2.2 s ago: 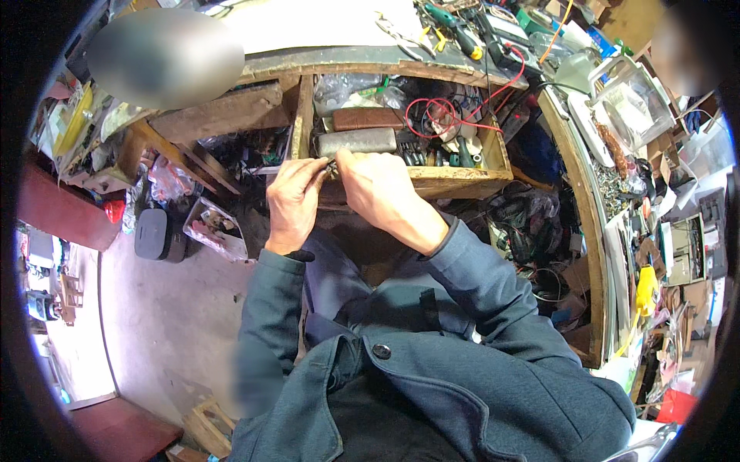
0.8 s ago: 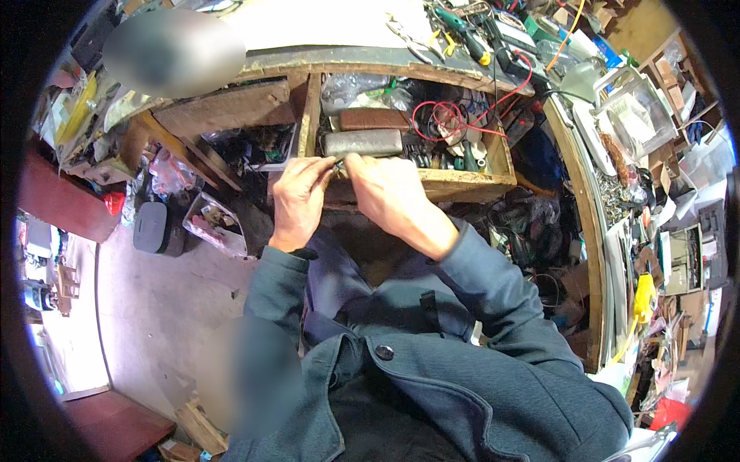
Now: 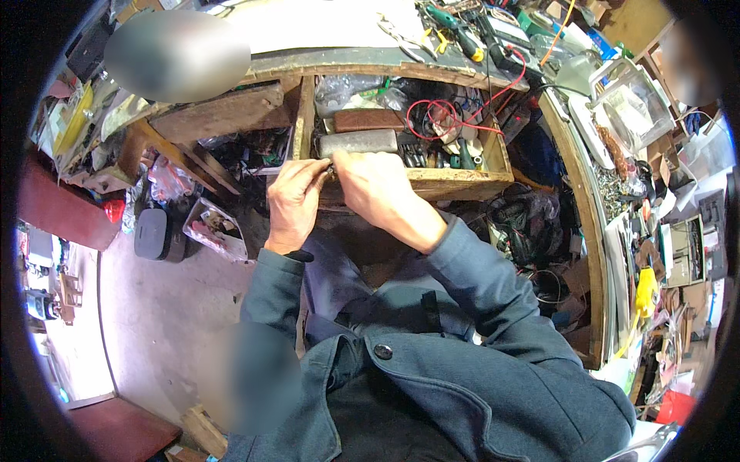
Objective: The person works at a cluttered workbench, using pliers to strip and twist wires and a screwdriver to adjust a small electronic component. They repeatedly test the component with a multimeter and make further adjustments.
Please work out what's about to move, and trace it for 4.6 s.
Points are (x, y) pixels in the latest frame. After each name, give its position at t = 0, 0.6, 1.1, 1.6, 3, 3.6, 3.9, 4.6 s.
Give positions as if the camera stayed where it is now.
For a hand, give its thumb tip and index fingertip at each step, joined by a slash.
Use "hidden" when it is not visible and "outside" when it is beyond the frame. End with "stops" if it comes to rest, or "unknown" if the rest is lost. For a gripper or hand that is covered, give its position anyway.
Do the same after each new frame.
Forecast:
small green-handled screwdriver: hidden hidden (341, 164) hidden hidden (354, 161) (357, 163) (351, 162)
right hand: (347, 174)/(348, 169) (347, 173)/(349, 167) (354, 178)/(356, 172) (349, 179)/(353, 173) (348, 171)/(354, 170) (369, 180)/(376, 176) (372, 179)/(378, 172) (367, 179)/(367, 173)

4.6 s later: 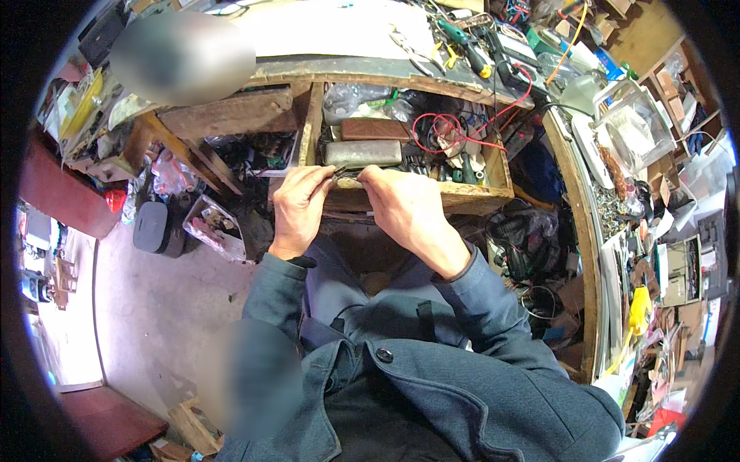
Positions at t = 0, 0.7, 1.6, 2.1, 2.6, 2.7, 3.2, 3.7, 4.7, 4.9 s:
right hand: (370, 187)/(371, 181) (364, 189)/(368, 185) (350, 185)/(353, 178) (350, 185)/(354, 181) (355, 186)/(357, 182) (353, 187)/(355, 181) stops

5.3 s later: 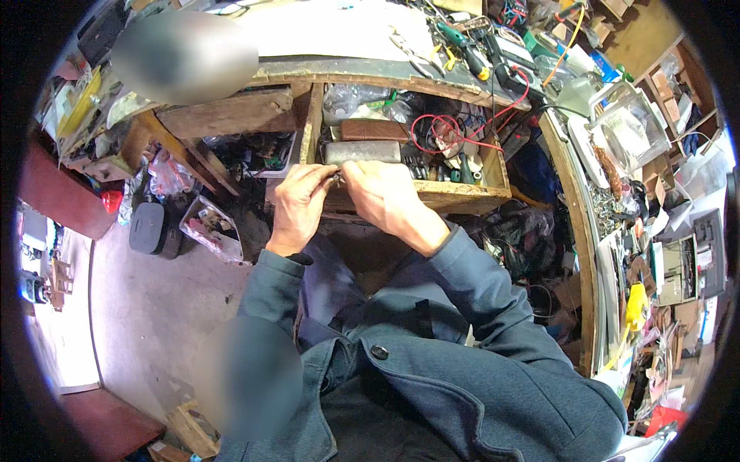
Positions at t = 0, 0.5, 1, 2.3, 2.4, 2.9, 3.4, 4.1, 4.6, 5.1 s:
small green-handled screwdriver: hidden hidden hidden hidden hidden hidden (350, 167) (362, 170) (371, 172) hidden

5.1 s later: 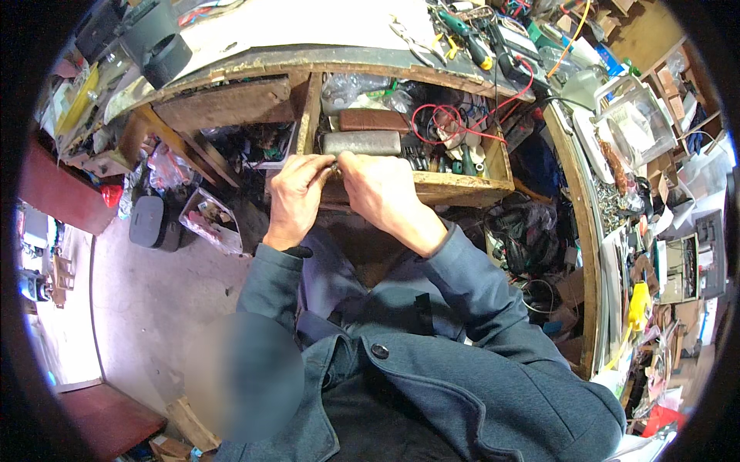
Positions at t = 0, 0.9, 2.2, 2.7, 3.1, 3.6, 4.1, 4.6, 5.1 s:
small metal electronic component: (335, 166) (337, 166) (337, 165) (334, 165) (334, 167) (332, 153) (332, 147) (321, 157) (343, 169)
small green-handled screwdriver: hidden hidden (343, 160) (368, 159) (387, 158) (410, 158) (384, 164) stops
left hand: (329, 172)/(331, 158) (327, 172)/(330, 156) (327, 171)/(329, 158) (329, 171)/(331, 157) (328, 171)/(331, 157) (326, 161)/(325, 147) (324, 161)/(323, 144) (319, 170)/(313, 151) (342, 187)/(336, 163)
right hand: (351, 175)/(357, 174) (354, 175)/(359, 174) (353, 181)/(357, 175) (353, 182)/(355, 174) (355, 177)/(360, 174) (416, 149)/(422, 145) (404, 158)/(416, 156) (405, 153)/(413, 151) (349, 166)/(349, 162)

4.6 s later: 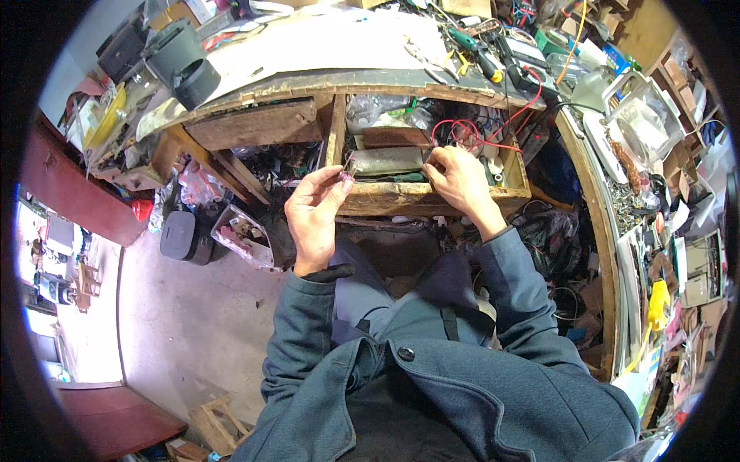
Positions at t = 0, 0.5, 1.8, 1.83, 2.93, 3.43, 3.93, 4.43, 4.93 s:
small metal electronic component: (347, 172) (367, 182) (361, 137) (360, 136) (344, 137) (351, 141) stops
multimeter probes with red and black leads: (468, 136) (468, 136) (532, 128) (518, 118) (413, 112) (415, 116) (411, 114) (422, 111) (423, 108)
left hand: (345, 184)/(339, 167) (367, 199)/(360, 177) (359, 147)/(360, 135) (359, 146)/(360, 134) (342, 140)/(343, 135) (347, 139)/(349, 131) (350, 133)/(350, 139) (347, 133)/(350, 138) (351, 141)/(351, 137)
right hand: (425, 166)/(433, 164) (372, 180)/(372, 176) (530, 106)/(528, 116) (520, 96)/(519, 104) (415, 103)/(410, 100) (415, 103)/(411, 112) (409, 106)/(407, 115) (402, 109)/(399, 115) (410, 106)/(408, 113)

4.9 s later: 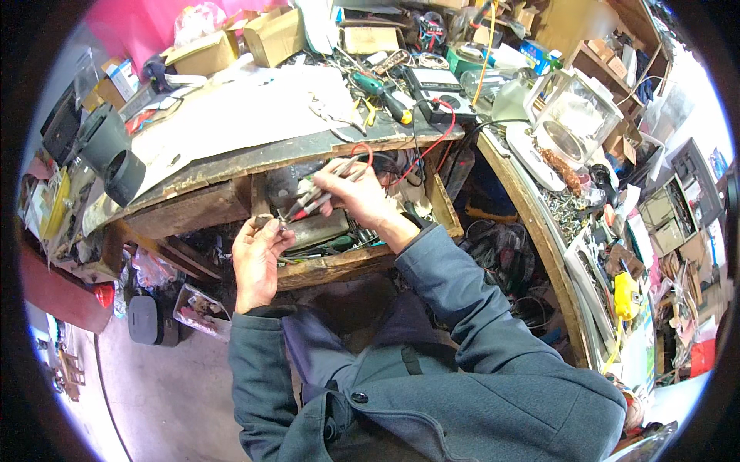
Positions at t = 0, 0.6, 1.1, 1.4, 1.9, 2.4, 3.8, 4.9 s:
multimeter probes with red and black leads: (320, 193) (315, 226) (299, 248) stops
silver long-nose pliers: (332, 118) (332, 118) (332, 118) (329, 114) (346, 130) (308, 238) (301, 241) (338, 126)
left hand: (272, 222)/(272, 217) (279, 219)/(279, 211) (279, 224)/(275, 216) (278, 225)/(272, 216) (278, 225)/(269, 205) (286, 229)/(275, 206) (287, 233)/(278, 210) (283, 222)/(280, 207)
right hand: (321, 175)/(321, 182) (335, 220)/(347, 201) (338, 127)/(356, 117) (336, 125)/(347, 120) (364, 143)/(354, 148) (342, 258)/(349, 246) (335, 253)/(335, 249) (334, 143)/(347, 129)

